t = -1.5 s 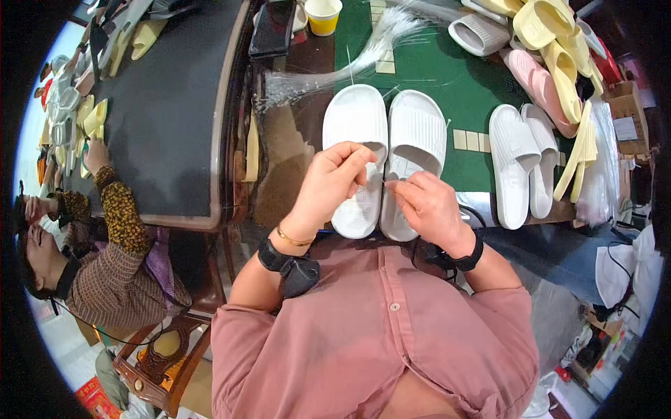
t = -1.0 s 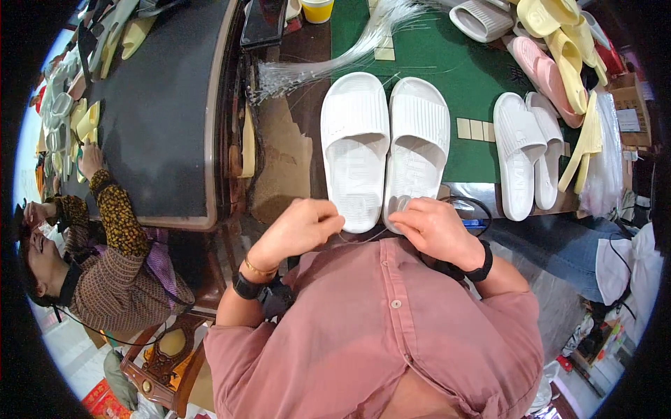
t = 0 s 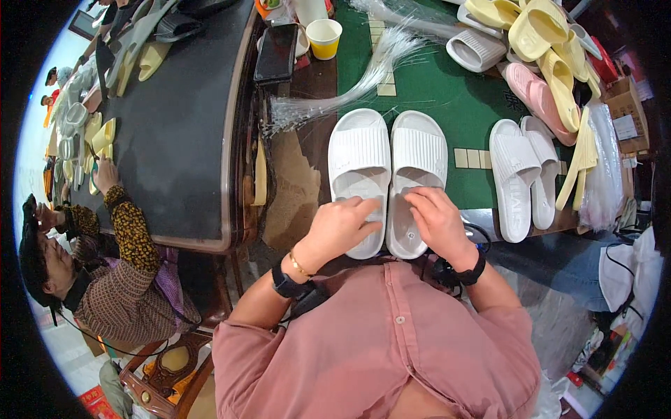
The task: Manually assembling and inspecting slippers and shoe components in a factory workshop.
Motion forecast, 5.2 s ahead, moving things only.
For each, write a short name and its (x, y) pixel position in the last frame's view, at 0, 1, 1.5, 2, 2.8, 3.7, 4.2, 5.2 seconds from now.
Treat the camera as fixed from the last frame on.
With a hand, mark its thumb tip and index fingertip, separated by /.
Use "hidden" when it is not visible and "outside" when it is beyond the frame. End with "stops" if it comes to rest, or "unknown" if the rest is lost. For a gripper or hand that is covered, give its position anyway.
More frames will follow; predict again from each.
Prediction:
clear plastic tie: (388, 199) (392, 138) (393, 122) (393, 124) (393, 126) (394, 128) (393, 128) hidden
left hand: (378, 219)/(371, 211) (341, 123)/(333, 127) (387, 125)/(385, 119) (384, 128)/(383, 123) (384, 129)/(383, 123) (383, 131)/(383, 127) (385, 132)/(383, 128) (396, 134)/(391, 115)
right hand: (416, 212)/(409, 196) (440, 125)/(443, 125) (409, 114)/(406, 114) (406, 123)/(403, 118) (408, 124)/(404, 119) (407, 127)/(404, 122) (405, 130)/(402, 125) (573, 125)/(565, 116)

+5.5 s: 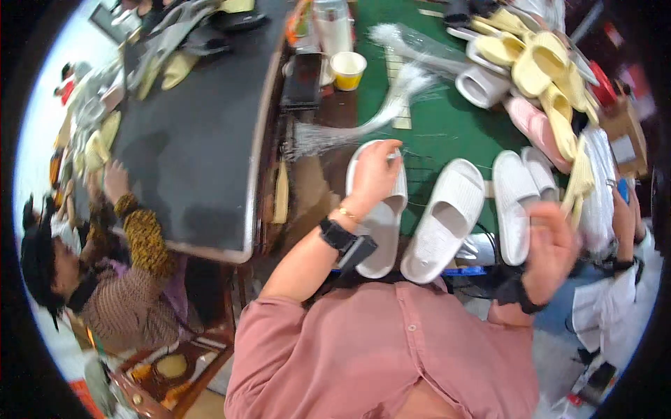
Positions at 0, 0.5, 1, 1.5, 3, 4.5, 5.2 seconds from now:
white slipper: (380, 212) (380, 212) (380, 212) (387, 226) (452, 202) (487, 202) (488, 198)
white slipper: (445, 220) (456, 211) (456, 213) (432, 246) (488, 169) (529, 181) (526, 185)
yellow slipper: hidden hidden hidden hidden hidden (145, 157) (171, 163)
left hand: (397, 160)/(398, 143) (404, 169)/(402, 158) (393, 145)/(396, 131) (407, 132)/(409, 122) (369, 163)/(369, 151) (167, 117)/(150, 122) (165, 137)/(156, 133)
right hand: (530, 237)/(531, 228) (394, 217)/(421, 215) (414, 220)/(444, 213) (403, 214)/(425, 180) (476, 201)/(483, 197) (517, 210)/(522, 202) (475, 223)/(482, 217)

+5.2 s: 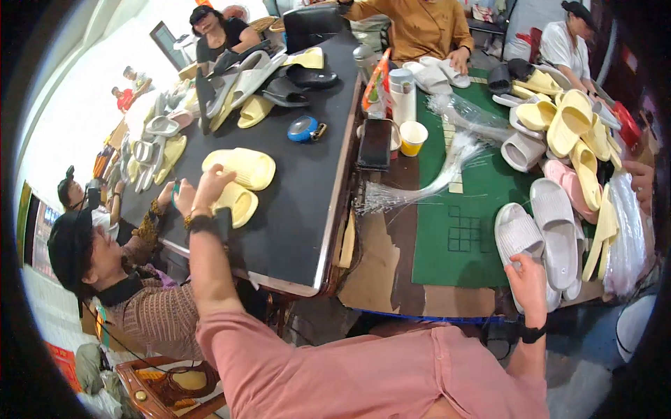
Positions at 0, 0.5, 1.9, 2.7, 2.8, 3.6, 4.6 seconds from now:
yellow slipper: (233, 201) (326, 259) (424, 250) stops
yellow slipper: (242, 168) (390, 211) (464, 266) (470, 257) stops
clear plastic tie: hidden hidden hidden (456, 269) (461, 270) (479, 273) (420, 327)
left hand: (230, 176)/(220, 171) (339, 243)/(338, 221) (448, 261)/(433, 264) (450, 274)/(447, 271) (453, 277)/(451, 273) (468, 278)/(473, 275) (410, 297)/(398, 306)
right hand: (508, 267)/(513, 263) (487, 262)/(492, 257) (482, 276)/(493, 251) (477, 255)/(480, 235) (473, 258)/(475, 237) (469, 265)/(480, 228) (456, 296)/(460, 295)

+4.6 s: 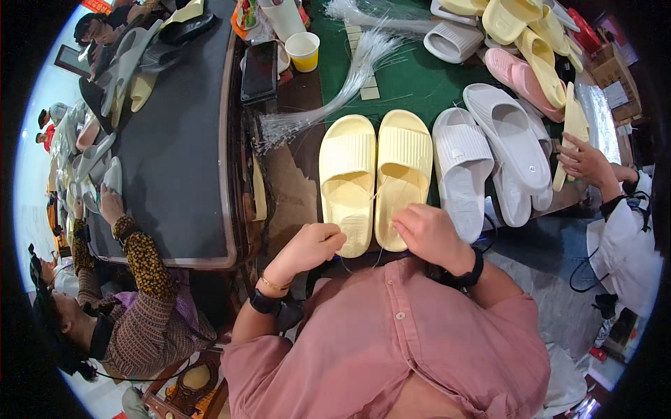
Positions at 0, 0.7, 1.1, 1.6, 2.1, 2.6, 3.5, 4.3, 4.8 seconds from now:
clear plastic tie: (363, 269) (386, 208) (390, 193) (369, 138) stops
left hand: (343, 236)/(334, 248) (367, 214)/(359, 205) (368, 197)/(362, 189) (324, 129)/(316, 125) (326, 124)/(322, 125) (364, 132)/(362, 129) (367, 134)/(365, 131) (363, 139)/(361, 136) (363, 138)/(362, 134)
right hand: (398, 227)/(402, 225) (409, 201)/(405, 180) (422, 190)/(417, 174) (429, 137)/(425, 132) (422, 132)/(423, 131) (386, 129)/(389, 128) (382, 137)/(382, 135) stops

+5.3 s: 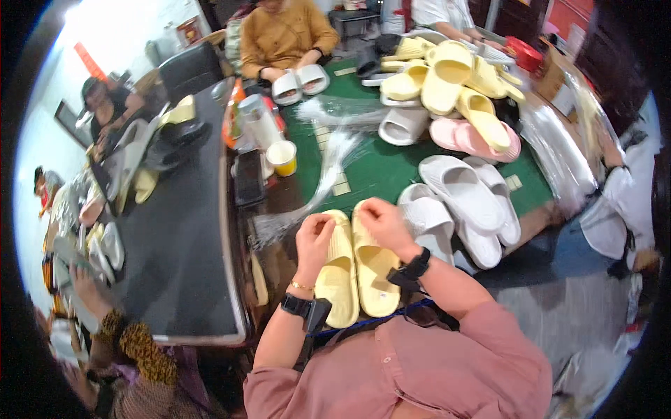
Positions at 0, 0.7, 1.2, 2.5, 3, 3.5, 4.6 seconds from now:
white slipper: (427, 223) (427, 223) (427, 223) (427, 223) (437, 240) (495, 152) (514, 143)
white slipper: (461, 193) (461, 193) (461, 193) (461, 193) (464, 187) (518, 104) hidden
yellow slipper: (337, 269) (337, 269) (337, 263) (522, 186) (514, 209) stops
yellow slipper: (375, 262) (375, 262) (377, 242) (538, 180) (537, 189) stops
left hand: (333, 221)/(332, 219) (330, 248)/(327, 240) (318, 249)/(314, 234) (306, 243)/(307, 234) (313, 249)/(314, 240) (313, 253)/(313, 244) (315, 232)/(317, 228)
right hand: (363, 213)/(363, 213) (412, 258)/(416, 249) (350, 257)/(365, 251) (537, 182)/(547, 176) (454, 217)/(455, 210) (524, 139)/(521, 125) (384, 245)/(384, 240)

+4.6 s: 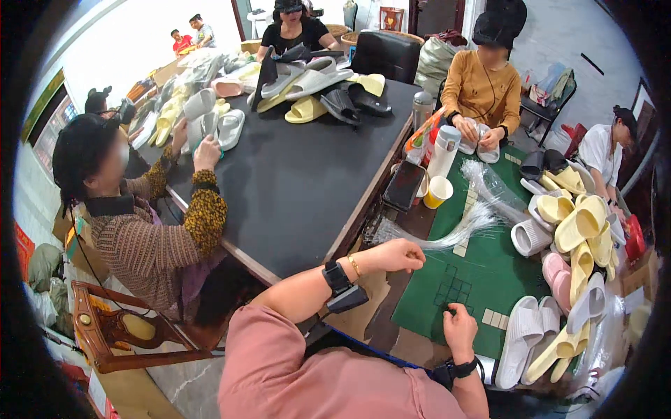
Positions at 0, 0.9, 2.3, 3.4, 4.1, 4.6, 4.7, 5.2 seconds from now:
black slipper: (340, 107) (337, 105) (428, 245) (435, 305) stops
black slipper: (369, 100) (369, 100) (458, 282) (465, 316) (482, 305) stops
clear plastic tie: hidden hidden hidden hidden (457, 340) (463, 334) (462, 325) (432, 350)
left hand: (420, 265)/(421, 262) (345, 136)/(344, 116) (363, 215)/(382, 199) (412, 303)/(424, 274) (452, 351)/(453, 347) (459, 333)/(458, 335) (459, 318)/(459, 320) (429, 322)/(422, 331)
right hand: (449, 313)/(452, 309) (449, 314)/(448, 314) (396, 326)/(419, 291) (468, 335)/(479, 327) (471, 318)/(469, 298) (487, 309)/(504, 288) (471, 325)/(479, 306) (460, 354)/(460, 354)

